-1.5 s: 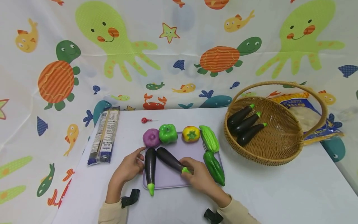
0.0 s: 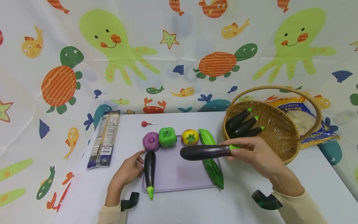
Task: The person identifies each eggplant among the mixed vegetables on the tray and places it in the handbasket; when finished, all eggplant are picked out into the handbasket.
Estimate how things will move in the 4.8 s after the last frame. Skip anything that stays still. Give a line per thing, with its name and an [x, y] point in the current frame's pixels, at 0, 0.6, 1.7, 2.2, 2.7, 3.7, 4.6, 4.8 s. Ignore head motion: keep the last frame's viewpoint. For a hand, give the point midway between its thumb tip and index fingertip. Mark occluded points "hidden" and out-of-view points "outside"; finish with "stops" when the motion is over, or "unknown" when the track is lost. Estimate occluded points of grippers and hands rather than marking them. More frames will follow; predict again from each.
dark purple eggplant with green stem: [207, 152] [249, 122] [241, 115] [237, 116] [238, 119] [235, 124] stops
right hand: [224, 148] [267, 116] [249, 103] [243, 105] [242, 108] [240, 111] stops

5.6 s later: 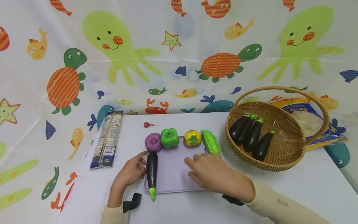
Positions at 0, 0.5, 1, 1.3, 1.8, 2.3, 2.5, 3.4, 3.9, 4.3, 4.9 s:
dark purple eggplant with green stem: [152, 173] [152, 173] [153, 172] [159, 168] [163, 167] [177, 171] [202, 169] [246, 123] [248, 119] [244, 119] [238, 121]
right hand: [186, 170] [146, 194] [148, 194] [160, 182] [168, 172] [188, 168] [217, 160] [262, 116] [260, 111] [251, 109] [240, 108]

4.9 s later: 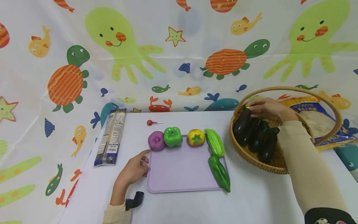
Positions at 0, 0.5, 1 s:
right hand: [246, 107] [244, 114] [245, 115]

